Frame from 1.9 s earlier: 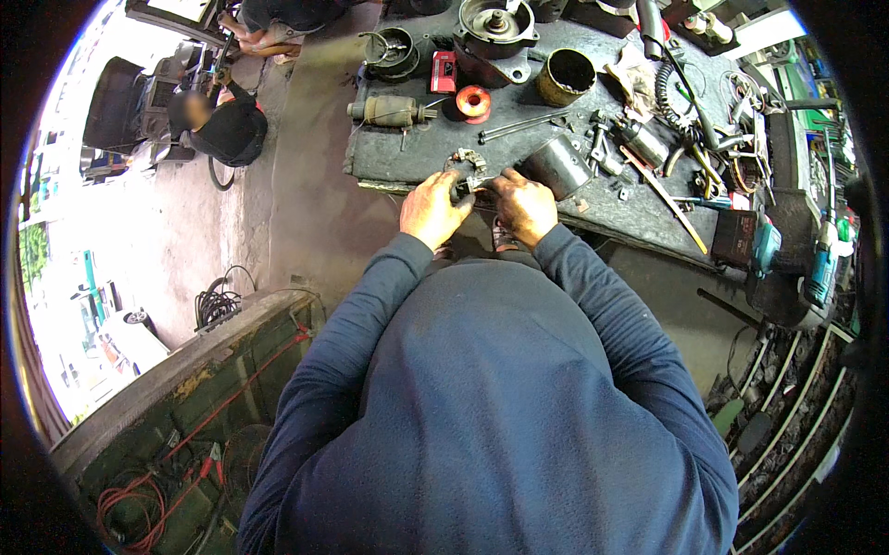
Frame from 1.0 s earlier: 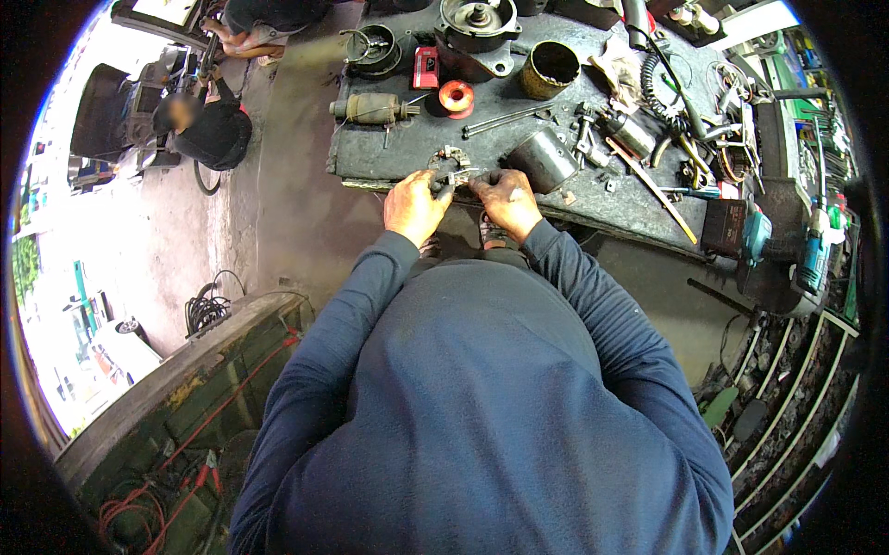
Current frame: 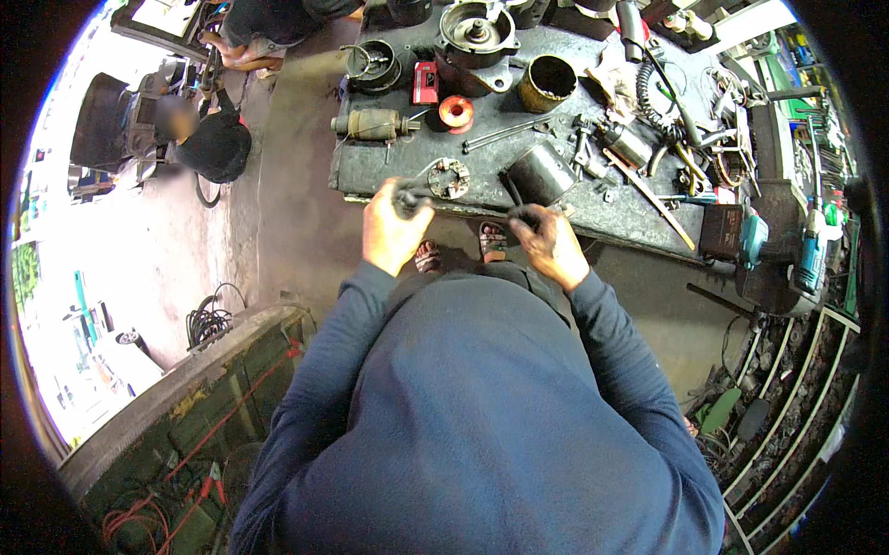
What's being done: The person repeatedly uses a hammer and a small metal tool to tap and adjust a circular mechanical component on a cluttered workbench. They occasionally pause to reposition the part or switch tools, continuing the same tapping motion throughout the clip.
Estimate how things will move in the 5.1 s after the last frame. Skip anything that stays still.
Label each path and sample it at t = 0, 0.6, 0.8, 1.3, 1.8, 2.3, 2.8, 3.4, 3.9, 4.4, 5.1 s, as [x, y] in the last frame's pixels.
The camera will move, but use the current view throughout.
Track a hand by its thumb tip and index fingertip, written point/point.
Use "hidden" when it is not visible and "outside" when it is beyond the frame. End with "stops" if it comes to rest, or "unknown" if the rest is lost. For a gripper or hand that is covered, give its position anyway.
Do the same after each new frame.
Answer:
length of solder wire: [407, 191] [415, 228] [375, 227] [397, 245] [392, 218] [442, 231] [445, 232] [445, 231] [445, 230] [448, 228] [452, 225]
large soldering iron: [629, 19] [629, 19] [629, 19] [644, 24] [577, 240] [544, 237] [535, 226] stops
left hand: [426, 203]/[414, 185] [430, 229]/[429, 222] [385, 229]/[384, 225] [399, 250]/[398, 246] [398, 222]/[390, 220] [446, 234]/[436, 240] [448, 238]/[437, 242] [450, 237]/[439, 240] [451, 234]/[441, 236] [451, 232]/[442, 234] [461, 238]/[446, 233]
right hand: [513, 225]/[513, 222] [542, 163]/[545, 153] [656, 69]/[660, 57] [662, 66]/[634, 65] [597, 290]/[606, 293] [570, 268]/[588, 260] [562, 252]/[583, 251] [560, 248]/[584, 245] [561, 253]/[584, 249] [574, 245]/[591, 239] [567, 256]/[584, 243]

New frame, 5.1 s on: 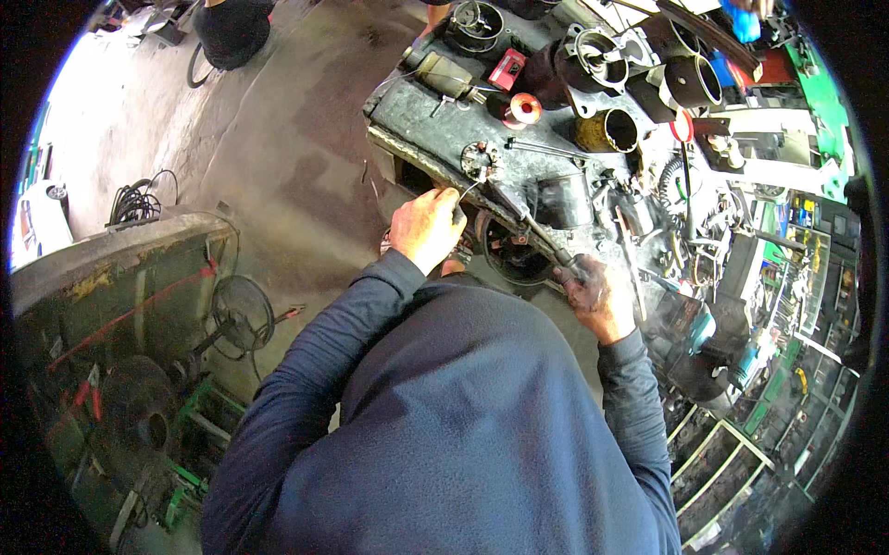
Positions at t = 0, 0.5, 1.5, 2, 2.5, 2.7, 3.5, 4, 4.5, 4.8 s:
length of solder wire: [458, 201] [460, 195] [466, 191] [468, 187] [470, 186] [472, 182] stops
left hand: [461, 217]/[449, 206] [461, 214]/[449, 203] [466, 212]/[456, 199] [468, 211]/[459, 197] [469, 207]/[461, 193] [472, 206]/[463, 193] [473, 205]/[464, 190] [479, 204]/[470, 189] stops

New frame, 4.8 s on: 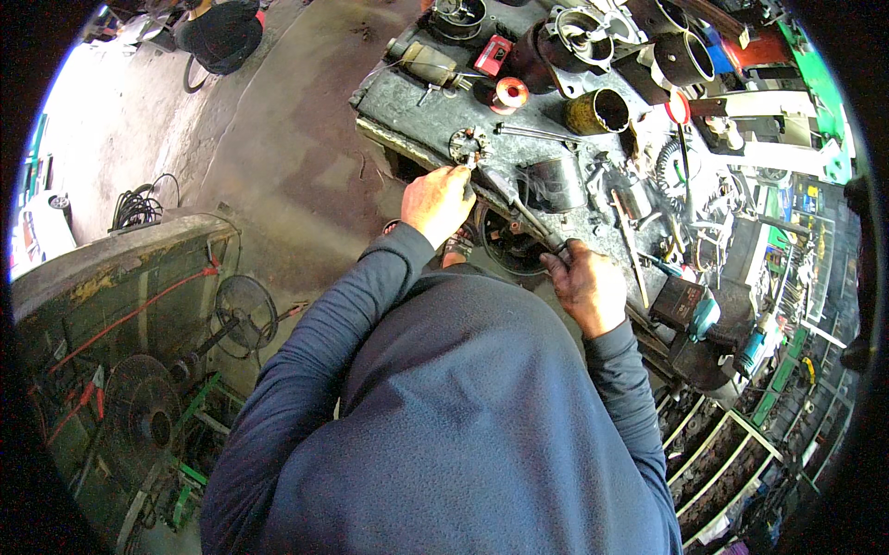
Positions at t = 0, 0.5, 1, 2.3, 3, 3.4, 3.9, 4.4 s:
length of solder wire: [467, 169] [467, 168] [466, 169] [425, 200] [437, 189] [433, 192] [446, 186] [378, 193]
large soldering iron: [529, 218] [529, 220] [528, 218] [530, 224] [528, 221] [539, 225] [541, 224] [709, 138]
left hand: [471, 196]/[461, 181] [469, 194]/[460, 180] [467, 192]/[459, 180] [424, 210]/[419, 198] [435, 195]/[435, 184] [433, 198]/[427, 192] [443, 192]/[437, 186] [373, 200]/[368, 195]
right hand: [544, 257]/[570, 265] [542, 260]/[565, 266] [542, 259]/[567, 261] [543, 258]/[567, 265] [544, 258]/[567, 260] [553, 260]/[573, 267] [563, 266]/[581, 271] [685, 165]/[667, 160]

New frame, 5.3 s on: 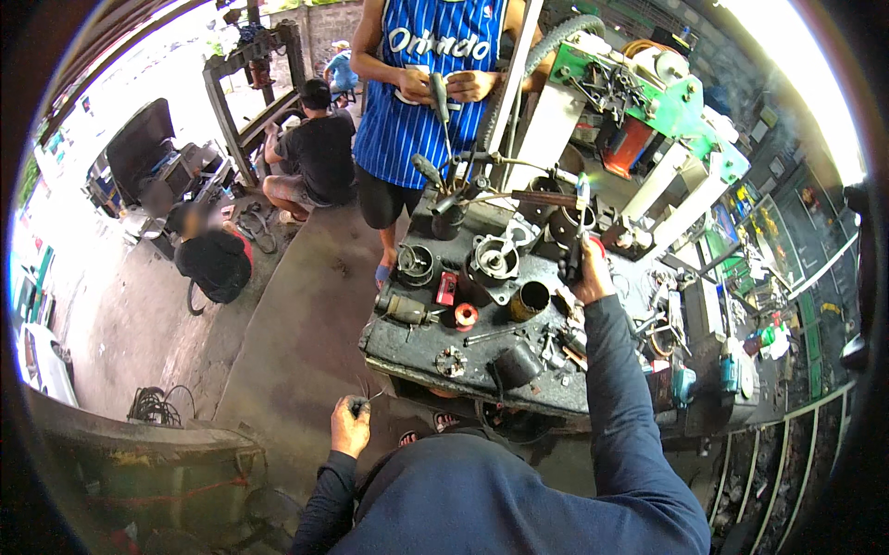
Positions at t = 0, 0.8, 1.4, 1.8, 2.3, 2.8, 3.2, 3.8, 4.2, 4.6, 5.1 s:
round metal brush holder plate: [450, 362] [450, 362] [450, 362] [448, 359] [450, 362] [447, 361] [446, 362] [444, 362] [442, 360] [440, 360] [426, 355]
length of solder wire: [365, 401] [408, 391] [407, 375] [436, 361] [445, 365] [454, 371] [453, 371] [452, 370] [450, 362] [445, 362] [433, 361]
left hand: [364, 408]/[361, 405] [410, 393]/[405, 393] [423, 388]/[409, 384] [445, 378]/[436, 358] [449, 377]/[442, 363] [449, 385]/[447, 368] [448, 384]/[446, 369] [446, 383]/[444, 368] [445, 381]/[436, 362] [442, 379]/[429, 361] [428, 378]/[409, 361]
right hand: [585, 233]/[570, 241] [429, 396]/[418, 383] [479, 402]/[481, 392] [456, 374]/[454, 364] [459, 377]/[463, 379] [460, 380]/[462, 381] [457, 380]/[459, 381] [451, 381]/[462, 383] [454, 386]/[463, 386] [458, 405]/[460, 402] [454, 404]/[456, 400]

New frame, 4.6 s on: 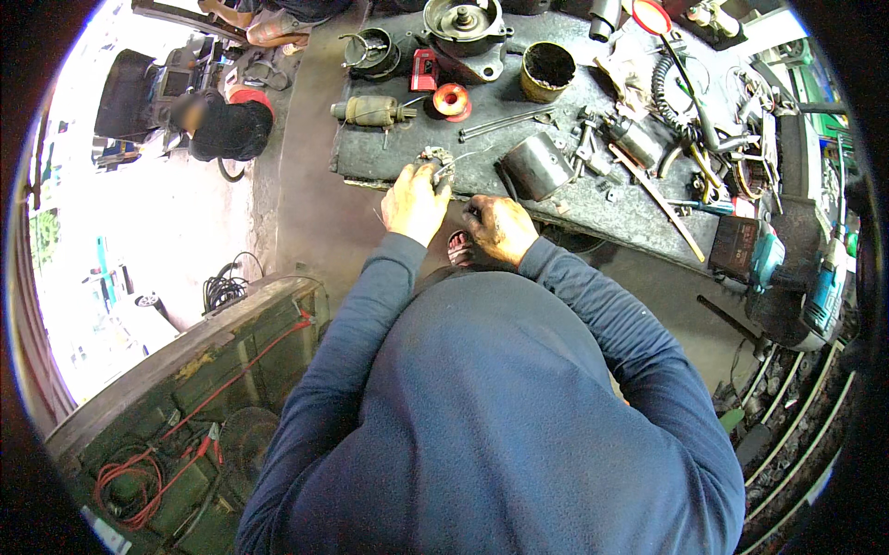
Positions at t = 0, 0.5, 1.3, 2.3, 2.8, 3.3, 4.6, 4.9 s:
round metal brush holder plate: [435, 164] [418, 160] [420, 162] [419, 161] [419, 160] [418, 162] [451, 157] [451, 156]
length of solder wire: [447, 164] [434, 163] [417, 152] [432, 174] [433, 172] [431, 179] [463, 163] [463, 161]
left hand: [445, 187]/[426, 166] [428, 187]/[403, 169] [420, 176]/[400, 162] [424, 189]/[415, 167] [426, 187]/[415, 167] [425, 192]/[417, 170] [446, 185]/[443, 160] [445, 179]/[442, 158]
right hand: [467, 219]/[474, 213] [461, 220]/[467, 211] [454, 213]/[460, 205] [463, 206]/[454, 195] [461, 205]/[452, 194] [455, 197]/[456, 193] [495, 249]/[495, 228] [494, 250]/[496, 232]

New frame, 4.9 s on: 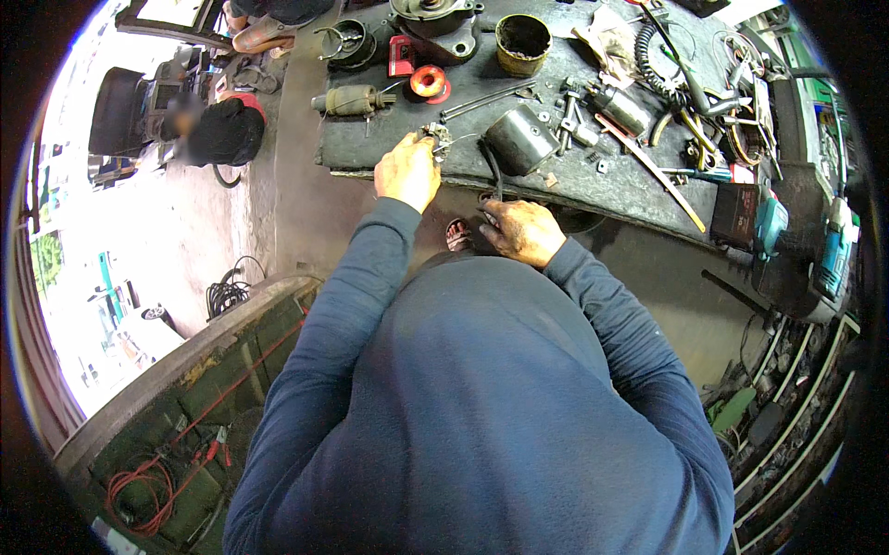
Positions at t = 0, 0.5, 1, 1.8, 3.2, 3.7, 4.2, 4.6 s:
length of solder wire: [449, 143] [444, 151] [443, 146] [446, 157] [351, 214] [355, 207] [366, 203] [363, 204]
left hand: [432, 163]/[427, 142] [429, 155]/[427, 147] [428, 160]/[425, 143] [431, 177]/[431, 152] [344, 233]/[346, 226] [350, 222]/[352, 216] [361, 219]/[362, 214] [360, 216]/[363, 211]
right hand: [486, 231]/[487, 213] [491, 227]/[491, 204] [499, 230]/[498, 209] [493, 237]/[493, 216] [541, 83]/[548, 56] [547, 91]/[554, 64] [574, 65]/[569, 56] [580, 71]/[565, 48]

